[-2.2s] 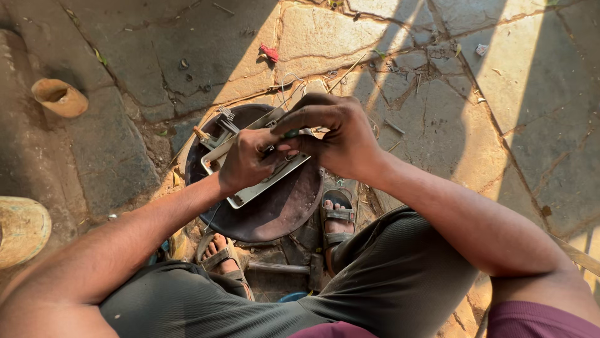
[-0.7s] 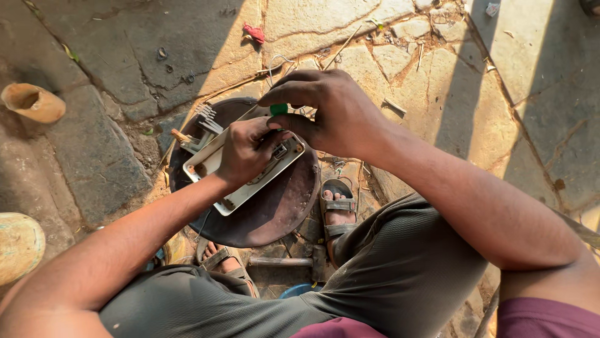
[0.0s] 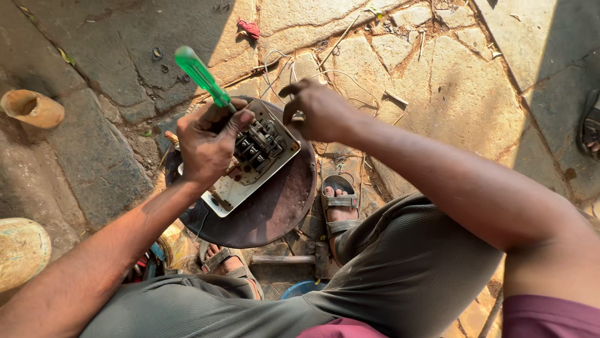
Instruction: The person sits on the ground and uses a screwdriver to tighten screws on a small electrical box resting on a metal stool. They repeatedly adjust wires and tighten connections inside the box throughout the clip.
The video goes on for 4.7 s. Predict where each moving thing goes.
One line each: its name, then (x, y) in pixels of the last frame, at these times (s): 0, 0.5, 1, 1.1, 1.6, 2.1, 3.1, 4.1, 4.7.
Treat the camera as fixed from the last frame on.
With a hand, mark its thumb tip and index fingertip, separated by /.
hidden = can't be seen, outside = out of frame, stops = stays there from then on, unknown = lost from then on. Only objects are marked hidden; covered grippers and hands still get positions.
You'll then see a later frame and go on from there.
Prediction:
green-handled screwdriver: (212, 87) (208, 103) (213, 106) (214, 105) (204, 101) (195, 108) (192, 104) (190, 105) (198, 114)
open metal electrical switch box: (247, 158) (247, 158) (241, 160) (239, 160) (237, 160) (242, 158) (234, 164) (245, 157) (249, 155)
left hand: (248, 115)/(247, 103) (238, 128)/(238, 118) (240, 133)/(239, 123) (240, 133)/(240, 122) (232, 127)/(230, 119) (221, 130)/(221, 121) (218, 126)/(219, 117) (220, 120)/(218, 108) (224, 131)/(221, 121)
right hand: (292, 124)/(284, 122) (296, 136)/(284, 136) (296, 133)/(293, 126) (298, 134)/(296, 128) (298, 138)/(293, 129) (298, 130)/(299, 128) (285, 191)/(294, 188) (274, 109)/(266, 112) (279, 113)/(272, 110)

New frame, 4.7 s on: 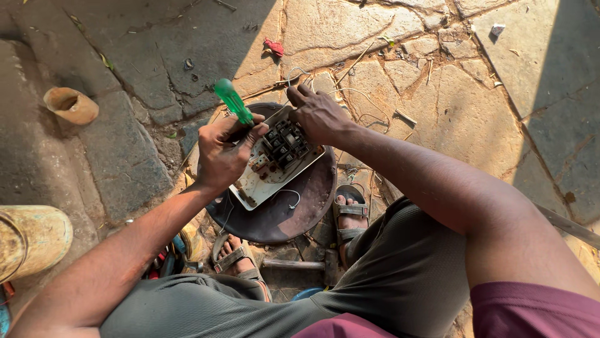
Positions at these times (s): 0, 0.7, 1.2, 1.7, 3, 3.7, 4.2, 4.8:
green-handled screwdriver: (242, 113) (238, 117) (215, 108) (225, 110) (270, 126) (262, 114) (256, 123) (251, 121)
long bent white wire: hidden hidden (289, 201) (274, 203) (284, 211) stops
left hand: (263, 129)/(261, 120) (256, 133)/(255, 124) (236, 122)/(235, 115) (246, 123)/(243, 116) (275, 140)/(278, 132) (272, 131)/(278, 128) (260, 141)/(265, 141) (261, 146)/(265, 145)
right hand: (302, 121)/(296, 118) (310, 136)/(303, 123) (315, 189)/(314, 184) (323, 222)/(324, 212) (279, 150)/(273, 91) (262, 129)/(252, 103) (256, 135)/(252, 106) (251, 140)/(259, 99)

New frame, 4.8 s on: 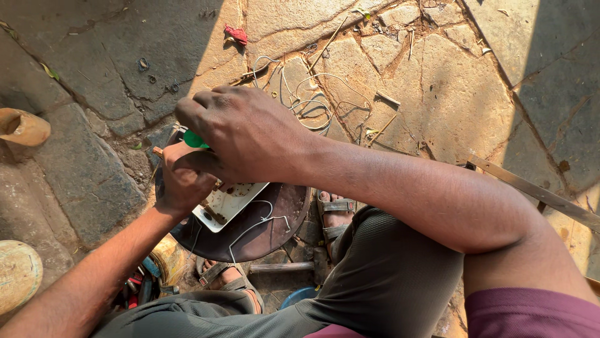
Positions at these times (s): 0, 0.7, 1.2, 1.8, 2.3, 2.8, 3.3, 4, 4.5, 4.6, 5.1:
green-handled screwdriver: (195, 140) (192, 146) (195, 146) (197, 143) (195, 145) (217, 149) hidden hidden hidden hidden hidden
open metal electrical switch box: (230, 192) (230, 192) (230, 192) (230, 192) (230, 192) (230, 192) (230, 192) (230, 178) stops
left hand: (216, 162)/(220, 160) (215, 159)/(214, 162) (225, 161)/(221, 164) (221, 161)/(226, 166) (222, 160)/(225, 164) (230, 166)/(202, 152) (222, 150)/(223, 147) (254, 218)/(205, 161) (249, 209)/(212, 157) (247, 207)/(210, 152) (247, 208)/(210, 149)
right hand: (192, 167)/(194, 118) (196, 162)/(191, 134) (201, 154)/(198, 124) (200, 152)/(204, 123) (196, 157)/(200, 123) (172, 147)/(197, 157) (170, 125)/(205, 141) (178, 143)/(210, 154) (172, 149)/(217, 150) (167, 140)/(206, 147) (189, 108)/(213, 134)

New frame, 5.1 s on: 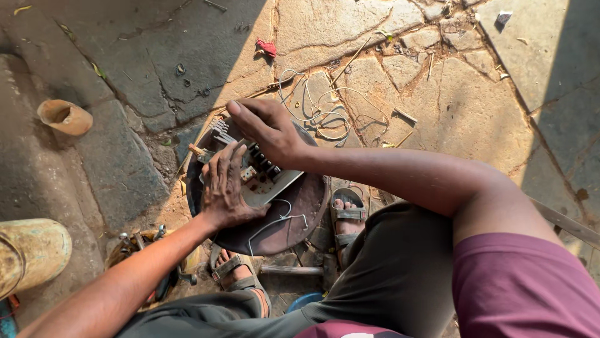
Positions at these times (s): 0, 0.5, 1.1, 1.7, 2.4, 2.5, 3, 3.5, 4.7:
open metal electrical switch box: (262, 174) (258, 174) (259, 177) (260, 177) (260, 176) (259, 176) (259, 176) (259, 176) (253, 184)
left hand: (268, 206)/(240, 147) (268, 207)/(238, 152) (267, 208)/(240, 155) (267, 210)/(241, 155) (268, 208)/(241, 154) (268, 209)/(242, 157) (268, 208)/(242, 154) (267, 211)/(241, 155) (267, 213)/(240, 162)
right hand: (233, 106)/(249, 132) (219, 116)/(230, 129) (221, 125)/(223, 135) (221, 125)/(233, 134) (221, 123)/(238, 132) (220, 123)/(237, 132) (220, 125)/(230, 135) (221, 125)/(233, 133) (226, 136)/(228, 144)

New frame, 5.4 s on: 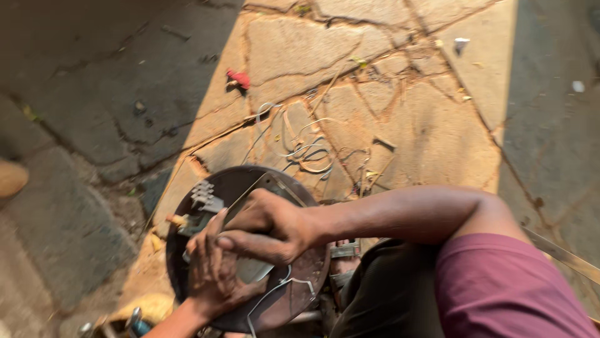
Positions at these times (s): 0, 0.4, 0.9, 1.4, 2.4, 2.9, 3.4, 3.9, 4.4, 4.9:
green-handled screwdriver: hidden hidden hidden (390, 221) (370, 241) (317, 236) (296, 257) (290, 266) (285, 259) (277, 261)
open metal electrical switch box: (249, 261) (265, 241) (260, 232) (260, 227) (259, 231) (261, 231) (258, 224) (256, 225) (254, 229) (240, 247)
left hand: (271, 277)/(237, 223) (278, 286)/(238, 219) (278, 277)/(239, 212) (275, 277)/(238, 206) (235, 216)/(230, 205) (233, 230)/(233, 219) (250, 257)/(234, 214) (235, 252)/(233, 216) (239, 254)/(233, 219) (232, 254)/(228, 217)
right hand: (227, 246)/(258, 246) (229, 254)/(235, 255) (276, 221)/(302, 233) (442, 160)/(409, 186) (355, 261)/(354, 228) (317, 240)/(317, 236) (294, 257)/(288, 245) (283, 272)/(278, 263) (279, 268)/(274, 258) (267, 278)/(256, 261)

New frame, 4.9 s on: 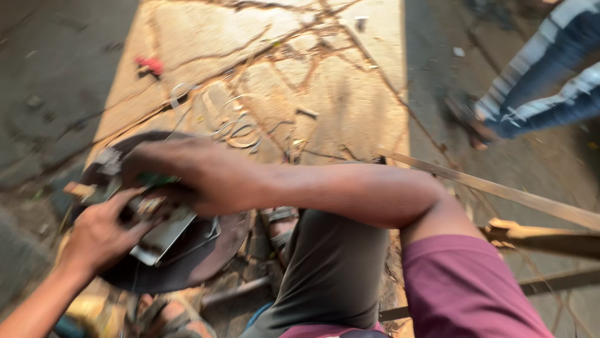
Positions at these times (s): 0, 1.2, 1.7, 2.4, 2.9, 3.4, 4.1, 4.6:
green-handled screwdriver: (157, 179) (162, 166) (165, 164) (164, 158) (164, 157) (167, 151) (183, 137) (222, 122)
open metal electrical switch box: (161, 218) (159, 215) (159, 213) (157, 214) (157, 213) (158, 212) (166, 208) (170, 206)
left hand: (153, 225)/(142, 190) (158, 216)/(142, 184) (155, 215)/(142, 184) (160, 216)/(142, 184) (158, 217)/(141, 183) (158, 217)/(141, 183) (164, 215)/(140, 175) (113, 227)/(87, 245)
right hand: (151, 198)/(130, 177) (162, 186)/(140, 167) (162, 180)/(147, 164) (165, 176)/(149, 158) (163, 174)/(149, 156) (162, 174)/(154, 152) (172, 158)/(167, 135) (206, 135)/(203, 111)

